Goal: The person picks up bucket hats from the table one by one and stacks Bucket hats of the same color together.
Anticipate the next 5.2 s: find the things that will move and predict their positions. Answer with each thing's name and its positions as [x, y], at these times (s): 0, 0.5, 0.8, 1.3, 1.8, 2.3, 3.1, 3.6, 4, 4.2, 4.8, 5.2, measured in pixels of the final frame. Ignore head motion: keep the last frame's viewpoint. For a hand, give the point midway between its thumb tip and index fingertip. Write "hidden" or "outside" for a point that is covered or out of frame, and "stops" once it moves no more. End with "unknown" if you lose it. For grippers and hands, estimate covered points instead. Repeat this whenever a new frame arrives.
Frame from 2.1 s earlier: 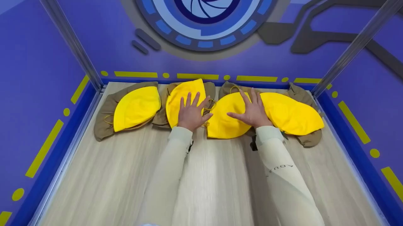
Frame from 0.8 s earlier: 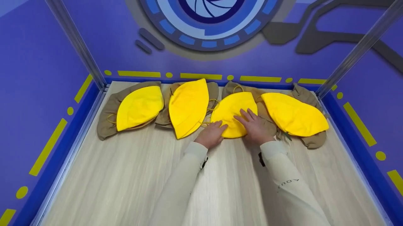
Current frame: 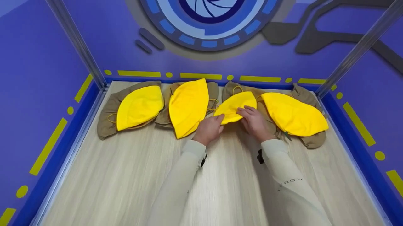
yellow bucket hat with green sprout: [235, 107] [233, 107] [234, 107] [233, 112] [224, 108] [214, 97] [191, 136] [189, 155] [192, 160] stops
left hand: [226, 124] [218, 118] [213, 119] [208, 119] [197, 114] [178, 102] [161, 134] [163, 149] [168, 155] [169, 158] [183, 153] [205, 162]
right hand: [240, 117] [239, 110] [252, 107] [255, 113] [256, 109] [249, 105] [223, 140] [219, 151] [220, 157] [220, 158] [221, 154] [228, 147]

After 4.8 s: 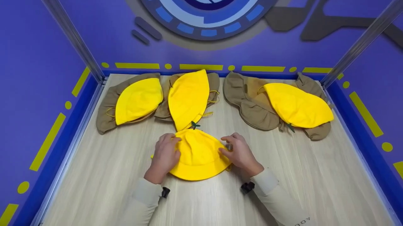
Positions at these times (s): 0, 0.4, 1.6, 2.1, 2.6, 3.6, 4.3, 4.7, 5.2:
yellow bucket hat with green sprout: [298, 106] [298, 106] [298, 106] [298, 106] [301, 104] [305, 88] [273, 100] [257, 109] [248, 113]
left hand: [183, 146] [206, 155] [207, 157] unknown
right hand: [222, 147] [229, 140] [276, 100] [281, 105] [288, 103] [316, 88] [293, 99] [279, 107] [272, 113]

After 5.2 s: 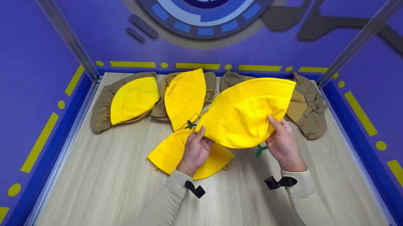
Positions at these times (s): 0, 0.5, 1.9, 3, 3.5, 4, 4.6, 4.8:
yellow bucket hat with green sprout: [246, 114] [242, 117] [236, 124] [234, 132] [222, 124] [200, 134] [194, 151] [194, 153]
left hand: [209, 127] [201, 120] [195, 123] [201, 130] [190, 127] [169, 138] [164, 150] [165, 152]
right hand: [269, 113] [279, 108] [273, 121] [274, 122] [262, 122] [237, 135] [227, 149] [227, 151]

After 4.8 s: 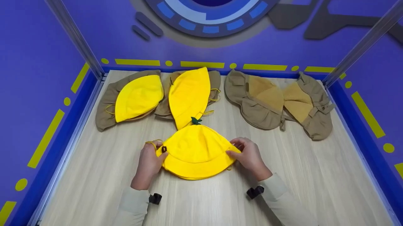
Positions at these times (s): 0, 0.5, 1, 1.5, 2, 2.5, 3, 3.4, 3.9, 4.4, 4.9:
yellow bucket hat with green sprout: [190, 97] [190, 97] [190, 97] [190, 97] [190, 97] [190, 97] [187, 96] [185, 96] [188, 94] [199, 89] [224, 102]
left hand: [169, 150] [169, 153] [187, 147] [210, 159] unknown
right hand: [230, 150] [229, 152] [229, 151] [228, 151] [218, 126] [210, 107] [207, 106] [202, 97] [201, 95] [211, 95] [230, 109]

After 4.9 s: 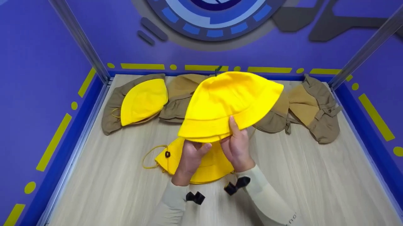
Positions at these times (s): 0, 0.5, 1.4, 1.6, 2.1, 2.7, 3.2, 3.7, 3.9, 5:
yellow bucket hat with green sprout: [229, 106] [233, 118] [227, 124] [222, 120] [208, 124] [204, 149] [204, 153] stops
left hand: [209, 133] [200, 128] [185, 133] [183, 128] [167, 125] [170, 148] [172, 154] [174, 143] [175, 140] [145, 114]
right hand: [235, 113] [234, 129] [274, 116] [266, 118] [249, 122] [237, 145] [237, 149] [213, 148] [198, 155] unknown

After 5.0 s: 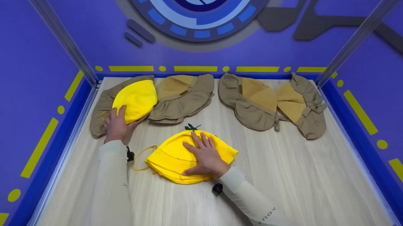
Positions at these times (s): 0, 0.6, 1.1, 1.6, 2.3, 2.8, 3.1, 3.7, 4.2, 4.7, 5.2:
yellow bucket hat with green sprout: [135, 101] [135, 94] [135, 85] [162, 76] [192, 76] [207, 99] [210, 101] [205, 95] [192, 115] [190, 144] [190, 153]
left hand: [134, 116] [121, 109] [122, 102] [143, 94] [168, 95] [181, 109] [182, 110] [173, 104] [164, 121] [167, 142] [167, 150]

